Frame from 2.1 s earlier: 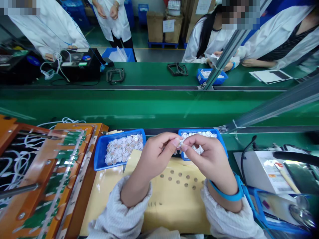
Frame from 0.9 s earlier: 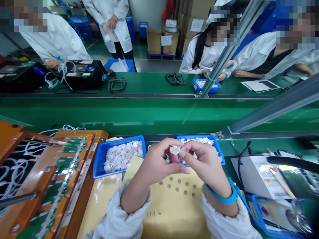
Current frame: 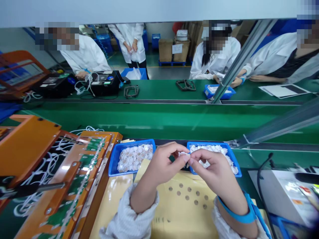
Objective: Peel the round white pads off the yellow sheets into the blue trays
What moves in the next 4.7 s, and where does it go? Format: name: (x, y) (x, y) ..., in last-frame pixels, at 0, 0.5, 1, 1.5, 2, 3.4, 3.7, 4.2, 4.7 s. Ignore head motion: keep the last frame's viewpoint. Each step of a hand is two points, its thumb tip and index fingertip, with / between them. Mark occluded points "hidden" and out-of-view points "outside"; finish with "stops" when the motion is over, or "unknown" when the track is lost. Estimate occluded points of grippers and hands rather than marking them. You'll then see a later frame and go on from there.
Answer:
yellow backing sheet with round pads: (180, 202) (180, 202) (179, 197) (180, 185) (184, 190) (179, 186) (178, 185) (180, 183) (180, 181)
left hand: (188, 155)/(190, 154) (138, 132)/(139, 138) (177, 180)/(180, 166) (170, 171)/(170, 177) (170, 183)/(173, 172) (173, 179)/(176, 173) (171, 178)/(174, 173) (173, 174)/(173, 176) (172, 172)/(169, 175)
right hand: (189, 157)/(189, 164) (190, 156)/(188, 160) (191, 155)/(188, 160) (179, 171)/(174, 159) (185, 165)/(178, 164) (179, 178)/(179, 170) (180, 176)/(180, 172) (180, 177)/(180, 174) (184, 176)/(181, 168)

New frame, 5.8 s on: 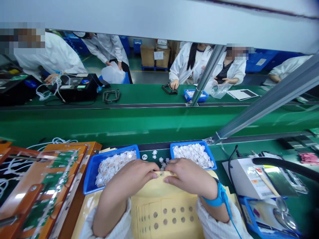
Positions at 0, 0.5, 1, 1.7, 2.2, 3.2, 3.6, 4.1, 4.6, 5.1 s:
left hand: (154, 173)/(159, 176) (155, 177)/(158, 177) (155, 174)/(158, 179) (156, 181)/(157, 180) stops
right hand: (165, 179)/(169, 178) (164, 179)/(163, 172) (164, 181)/(165, 174) stops

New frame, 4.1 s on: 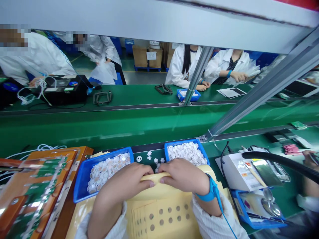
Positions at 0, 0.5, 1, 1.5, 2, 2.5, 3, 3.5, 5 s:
yellow backing sheet with round pads: (159, 186) (159, 186) (160, 186) (165, 186) (167, 185) (168, 186) (158, 182) (152, 181) (153, 186)
left hand: (152, 181)/(151, 181) (151, 180)/(152, 181) (152, 180)/(152, 180) (154, 180)/(153, 182) (154, 180)/(153, 182) (154, 180)/(153, 182) (154, 181)/(154, 179) (148, 175)/(150, 177) (150, 182)/(145, 189)
right hand: (160, 179)/(160, 174) (160, 179)/(160, 175) (159, 179)/(160, 175) (159, 180)/(160, 176) (159, 181)/(160, 176) (160, 180)/(161, 175) (162, 179)/(161, 174) (161, 175)/(159, 174) (162, 169)/(162, 173)

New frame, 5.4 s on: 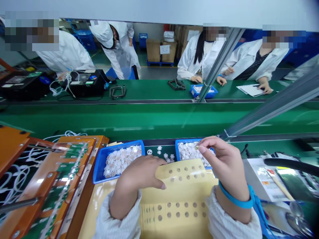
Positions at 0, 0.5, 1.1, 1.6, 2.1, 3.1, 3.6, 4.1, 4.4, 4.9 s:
yellow backing sheet with round pads: (177, 182) (179, 187) (175, 189) stops
small round adhesive pad: (197, 147) (197, 148) (197, 148) (197, 149) (196, 148) (186, 151) (180, 152) stops
left hand: (165, 189)/(167, 169) (171, 193)/(174, 185) (192, 172)/(187, 162) (198, 169)/(191, 156) (194, 162)/(197, 161) (182, 158)/(182, 148) (180, 156)/(181, 150) stops
right hand: (199, 145)/(199, 150) (200, 146)/(199, 151) (199, 147)/(199, 151) (199, 147)/(199, 152) (198, 147)/(198, 152) (188, 149)/(188, 155) (182, 151)/(182, 156) stops

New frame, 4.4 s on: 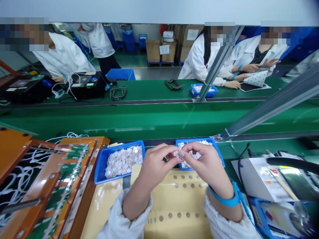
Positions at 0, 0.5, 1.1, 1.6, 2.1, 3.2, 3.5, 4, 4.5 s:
left hand: (181, 155)/(182, 151) (181, 156)/(181, 151) (181, 155)/(181, 152) (180, 156)/(181, 152) (180, 157)/(181, 153) (176, 156)/(177, 153) (175, 152)/(177, 153) (175, 149)/(177, 155) (177, 152)/(177, 156)
right hand: (180, 150)/(180, 157) (180, 150)/(180, 156) (179, 150)/(179, 155) (180, 151)/(180, 156) (180, 151)/(180, 156) (180, 157)/(180, 162) (180, 158)/(181, 165) (179, 158)/(179, 165) (179, 159)/(182, 167)

